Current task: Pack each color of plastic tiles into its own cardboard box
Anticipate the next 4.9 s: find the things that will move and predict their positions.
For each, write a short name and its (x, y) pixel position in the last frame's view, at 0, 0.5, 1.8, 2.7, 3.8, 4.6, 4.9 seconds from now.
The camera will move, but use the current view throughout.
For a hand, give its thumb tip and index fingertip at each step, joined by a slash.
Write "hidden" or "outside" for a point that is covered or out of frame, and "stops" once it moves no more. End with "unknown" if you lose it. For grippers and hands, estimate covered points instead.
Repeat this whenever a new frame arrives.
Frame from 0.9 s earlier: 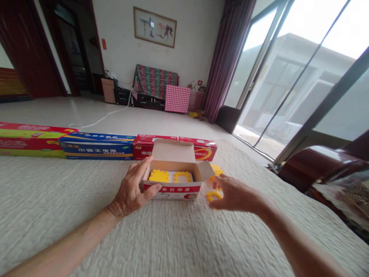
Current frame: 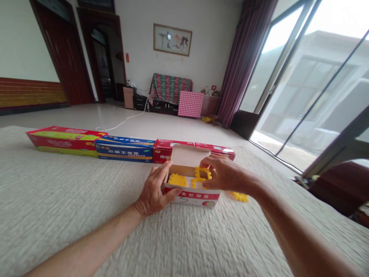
yellow open-frame tile: (202, 174) (200, 183) stops
yellow lattice tile: (239, 196) (239, 196) (235, 213) (176, 178) (179, 179) stops
solid yellow plastic tile: hidden hidden hidden hidden hidden (236, 185) (247, 178)
right hand: (207, 181)/(201, 170) (229, 172)/(225, 169) (242, 227)/(224, 205) (182, 179)/(177, 167) (210, 170)/(204, 173) (238, 196)/(232, 182) (242, 185)/(242, 172)

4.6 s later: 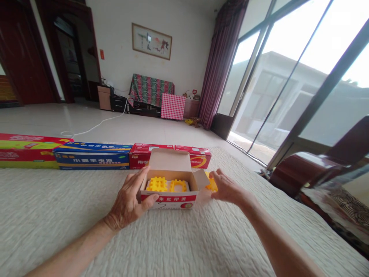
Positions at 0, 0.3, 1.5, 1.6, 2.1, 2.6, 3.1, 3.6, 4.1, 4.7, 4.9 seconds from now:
solid yellow plastic tile: (212, 183) (221, 176) (179, 185) (179, 185) (179, 185) (179, 185) (179, 185) (179, 185) (179, 185) hidden hidden
solid yellow plastic tile: hidden hidden hidden hidden (212, 179) (197, 163) (154, 183) (158, 184) stops
yellow rimmed plastic tile: hidden hidden hidden hidden hidden hidden hidden (211, 180) (212, 181) (179, 181) (180, 181)
right hand: (214, 194)/(209, 181) (216, 183)/(216, 171) (204, 167)/(204, 164) (211, 174)/(208, 168) (214, 182)/(207, 178) (199, 170)/(196, 162) (163, 181)/(157, 173) (216, 180)/(207, 173) (213, 186)/(205, 179) (182, 185)/(179, 177) (184, 185)/(180, 178)

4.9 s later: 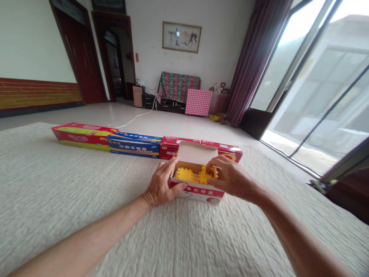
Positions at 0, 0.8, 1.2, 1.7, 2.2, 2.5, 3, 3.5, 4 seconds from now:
solid yellow plastic tile: hidden hidden (242, 160) (187, 169) (184, 175) stops
solid yellow plastic tile: hidden hidden hidden hidden (240, 184) (241, 184) (243, 175) (209, 172) (206, 177)

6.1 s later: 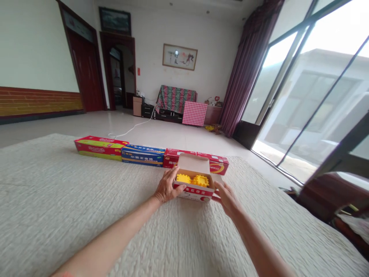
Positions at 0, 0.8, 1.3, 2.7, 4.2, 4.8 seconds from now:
red and white cardboard box: (194, 189) (171, 253) (166, 259) (165, 261) (190, 232) (203, 216)
solid yellow plastic tile: (183, 178) (157, 229) (154, 235) hidden hidden hidden
yellow toothed plastic tile: (201, 181) (185, 226) (183, 233) hidden hidden hidden
left hand: (184, 185)/(180, 167) (152, 256)/(149, 211) (115, 228)/(125, 208) (131, 246)/(140, 220) (170, 220)/(173, 218) (187, 206)/(190, 206)
right hand: (215, 181)/(212, 179) (207, 234)/(203, 223) (205, 236)/(196, 222) (195, 246)/(193, 228) (219, 250)/(209, 235) (218, 225)/(218, 219)

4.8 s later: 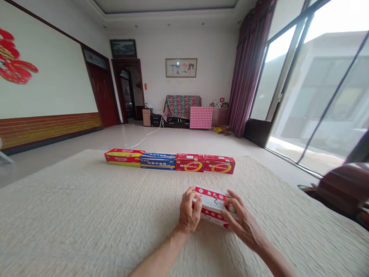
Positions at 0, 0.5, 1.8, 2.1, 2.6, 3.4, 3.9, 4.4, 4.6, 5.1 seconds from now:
red and white cardboard box: (212, 207) (214, 204) (133, 221) (135, 222) (135, 222) (134, 224) (136, 227) (142, 232) stops
yellow toothed plastic tile: hidden hidden hidden hidden hidden hidden (143, 221) (149, 225) stops
left hand: (197, 198)/(200, 199) (197, 201)/(200, 198) (114, 224)/(118, 212) (115, 226)/(118, 213) (119, 222)/(117, 201) (119, 223)/(117, 201) (120, 225)/(120, 202) (119, 235)/(121, 207) (122, 228)/(125, 203) (122, 208)/(124, 195)
right hand: (225, 213)/(225, 209) (228, 214)/(228, 202) (148, 223)/(156, 204) (150, 225)/(158, 205) (154, 215)/(158, 204) (152, 218)/(155, 206) (157, 210)/(159, 205) (168, 209)/(172, 204) (152, 224)/(169, 199) (147, 230)/(168, 199)

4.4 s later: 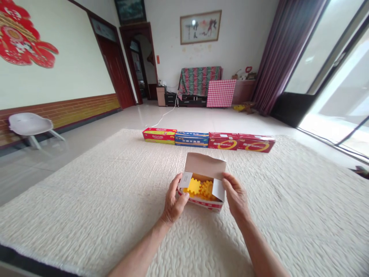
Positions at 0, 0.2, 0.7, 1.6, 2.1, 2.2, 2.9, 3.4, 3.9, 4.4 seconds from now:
red and white cardboard box: (202, 193) (201, 193) (200, 192) (209, 195) (207, 194) (207, 193) (195, 165) (184, 153) (181, 151) (182, 149)
solid yellow plastic tile: (194, 186) (193, 186) (193, 187) (199, 190) (198, 191) (198, 191) (187, 168) hidden hidden hidden
yellow toothed plastic tile: (208, 189) (206, 188) (206, 187) (216, 187) (215, 188) (215, 188) (201, 168) hidden hidden hidden
left hand: (185, 193)/(181, 175) (186, 189)/(182, 172) (180, 176)/(177, 166) (187, 181)/(184, 175) (186, 182)/(184, 186) (185, 182)/(184, 186) (179, 153)/(179, 158) (171, 151)/(171, 151) (168, 150)/(167, 148) (169, 147)/(171, 150)
right hand: (223, 178)/(222, 175) (212, 188)/(218, 171) (208, 192)/(218, 171) (241, 182)/(234, 176) (227, 182)/(225, 180) (226, 181)/(224, 178) (212, 153)/(209, 158) (198, 150)/(198, 154) (196, 152)/(195, 156) (192, 161)/(193, 151)

